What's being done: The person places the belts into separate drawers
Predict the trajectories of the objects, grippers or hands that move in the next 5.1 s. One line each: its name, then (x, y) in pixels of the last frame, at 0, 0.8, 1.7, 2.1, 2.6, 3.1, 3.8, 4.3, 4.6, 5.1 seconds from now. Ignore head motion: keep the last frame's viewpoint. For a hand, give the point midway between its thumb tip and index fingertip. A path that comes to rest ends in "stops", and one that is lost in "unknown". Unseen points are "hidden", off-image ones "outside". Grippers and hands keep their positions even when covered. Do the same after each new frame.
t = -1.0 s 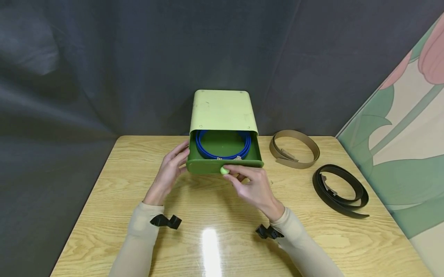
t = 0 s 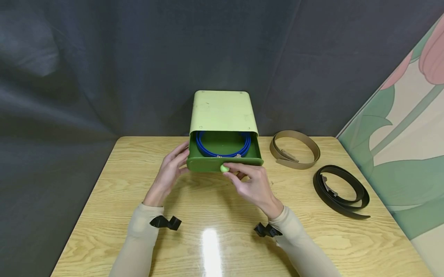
green drawer with round knob: (224, 157) (224, 156) (224, 155) (224, 156) (224, 154) (223, 154) (224, 151) (224, 150) stops
right hand: (229, 171) (230, 169) (231, 168) (232, 169) (231, 166) (231, 164) (231, 160) (230, 158) stops

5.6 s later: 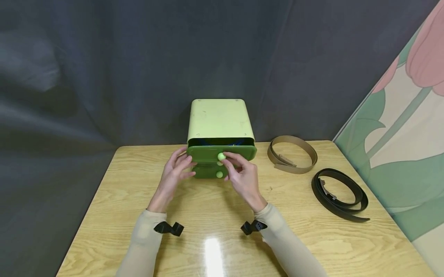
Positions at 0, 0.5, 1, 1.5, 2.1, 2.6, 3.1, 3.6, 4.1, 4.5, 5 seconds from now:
left hand: (193, 152) (194, 152) (194, 152) (193, 152) (194, 152) (194, 152) (195, 154) (198, 158) (201, 156) (199, 156) (197, 158)
right hand: (226, 158) (226, 155) (226, 153) (226, 151) (226, 149) (226, 148) (229, 155) (224, 162) (223, 163) (223, 164) (223, 166)

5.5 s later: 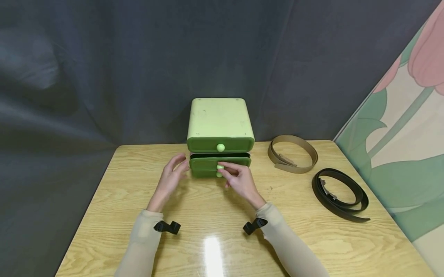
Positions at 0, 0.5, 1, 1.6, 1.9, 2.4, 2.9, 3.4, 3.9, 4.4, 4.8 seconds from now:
green drawer with round knob: (220, 163) (220, 164) (221, 165) (221, 166) (220, 166) (220, 168) (220, 169) (220, 171) stops
right hand: (223, 167) (223, 168) (224, 170) (224, 173) (223, 176) (223, 179) (224, 182) (223, 186) (224, 190) (223, 194) (223, 196)

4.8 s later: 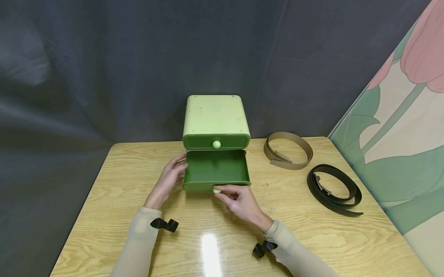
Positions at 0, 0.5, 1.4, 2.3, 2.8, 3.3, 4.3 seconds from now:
right hand: (220, 193) (220, 197) (221, 202) (230, 201) (246, 186) (262, 169) (290, 158)

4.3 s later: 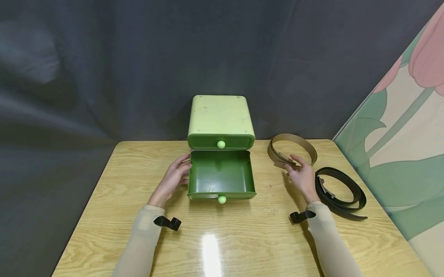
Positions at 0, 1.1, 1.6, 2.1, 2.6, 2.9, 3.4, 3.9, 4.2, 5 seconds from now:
right hand: (294, 159) (292, 161) (292, 163) (293, 164) (296, 163) (298, 161) stops

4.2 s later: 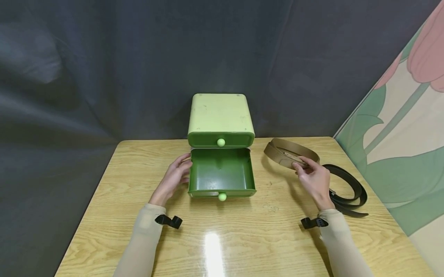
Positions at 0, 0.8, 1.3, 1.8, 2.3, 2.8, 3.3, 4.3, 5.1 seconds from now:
coiled tan belt: (291, 154) (289, 155) (289, 154) (289, 155) (288, 156) (286, 154) (285, 155) (281, 160) (268, 168)
right hand: (301, 160) (300, 160) (300, 160) (301, 160) (301, 160) (299, 159) (299, 162) (296, 168) (285, 180)

